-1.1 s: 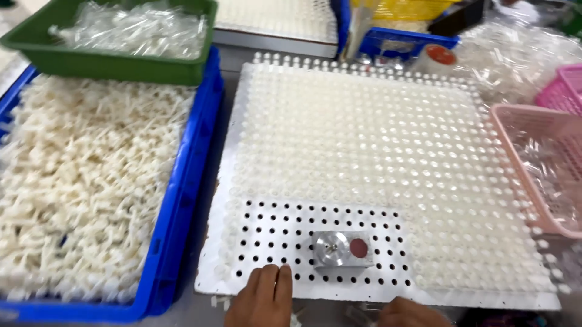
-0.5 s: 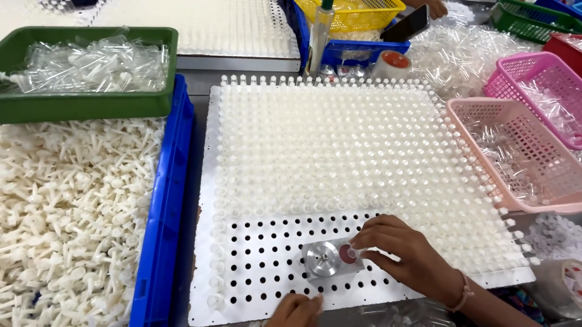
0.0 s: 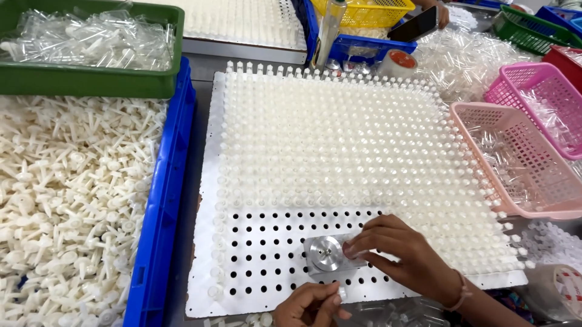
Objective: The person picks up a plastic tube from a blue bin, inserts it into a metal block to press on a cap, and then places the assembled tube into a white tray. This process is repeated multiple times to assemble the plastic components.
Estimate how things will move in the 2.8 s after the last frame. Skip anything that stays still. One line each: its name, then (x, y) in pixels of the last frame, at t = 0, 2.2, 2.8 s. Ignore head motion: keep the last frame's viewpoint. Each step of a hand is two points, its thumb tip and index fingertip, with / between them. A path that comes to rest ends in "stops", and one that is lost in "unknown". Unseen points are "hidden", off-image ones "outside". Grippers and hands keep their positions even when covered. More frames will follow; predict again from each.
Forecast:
left hand: (331, 295)/(334, 284) (288, 296)/(291, 285) (277, 293)/(279, 273)
right hand: (361, 261)/(351, 250) outside/(345, 322) (381, 264)/(368, 249)

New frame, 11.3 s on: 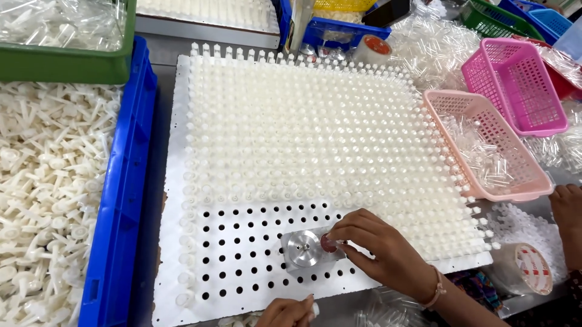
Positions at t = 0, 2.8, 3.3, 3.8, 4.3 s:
clear plastic tube: hidden hidden (350, 259) (340, 247) (338, 246)
right hand: (341, 251)/(330, 241) (337, 324)/(332, 315) (356, 270)/(349, 259) (342, 255)/(334, 241) (341, 256)/(334, 241)

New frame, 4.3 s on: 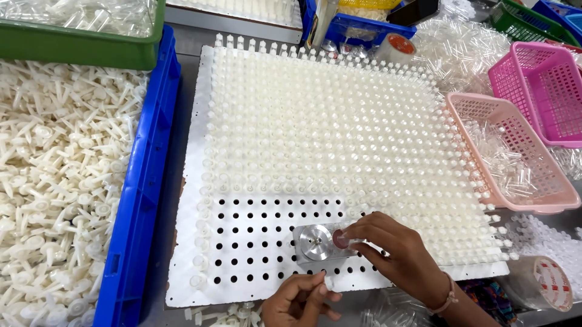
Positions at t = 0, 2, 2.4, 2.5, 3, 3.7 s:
clear plastic tube: (349, 240) (394, 201) hidden hidden hidden hidden
right hand: (352, 250)/(346, 235) (390, 211)/(394, 193) (376, 315)/(369, 305) outside/(363, 317) (374, 289)/(361, 278) (353, 249)/(346, 224)

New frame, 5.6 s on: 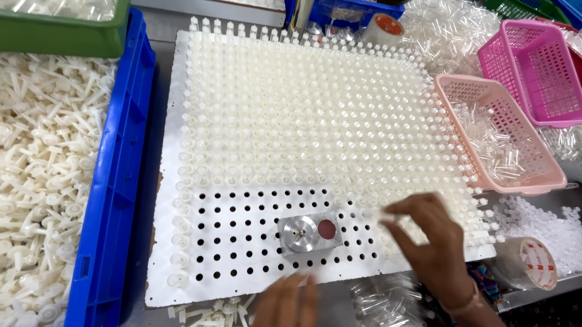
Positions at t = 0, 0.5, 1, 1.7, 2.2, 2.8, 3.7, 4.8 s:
clear plastic tube: hidden hidden hidden hidden (339, 237) (333, 246) (363, 269) (355, 208)
white plastic cap with stem: hidden hidden hidden hidden hidden (304, 289) (344, 276) hidden
right hand: (378, 229)/(380, 221) (434, 232)/(446, 223) (438, 292)/(449, 281) (354, 307)/(346, 295) (354, 249)/(342, 238) (336, 256)/(329, 239) (364, 278)/(362, 263) (357, 216)/(356, 203)

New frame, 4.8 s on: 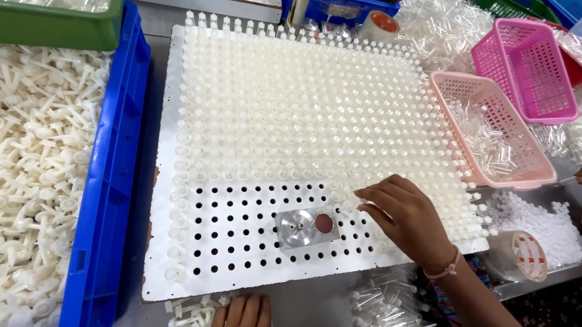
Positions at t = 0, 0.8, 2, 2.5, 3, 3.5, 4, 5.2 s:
clear plastic tube with white cap: hidden (375, 192) (353, 252) hidden hidden hidden hidden hidden
left hand: (262, 305)/(264, 298) (292, 296)/(289, 294) (337, 281)/(333, 286) unknown
right hand: (360, 209)/(359, 196) (376, 198)/(377, 187) (358, 257)/(362, 228) (369, 248)/(366, 229) (346, 235)/(342, 218) (376, 248)/(374, 237) (383, 294)/(379, 283) (375, 275)/(367, 262)

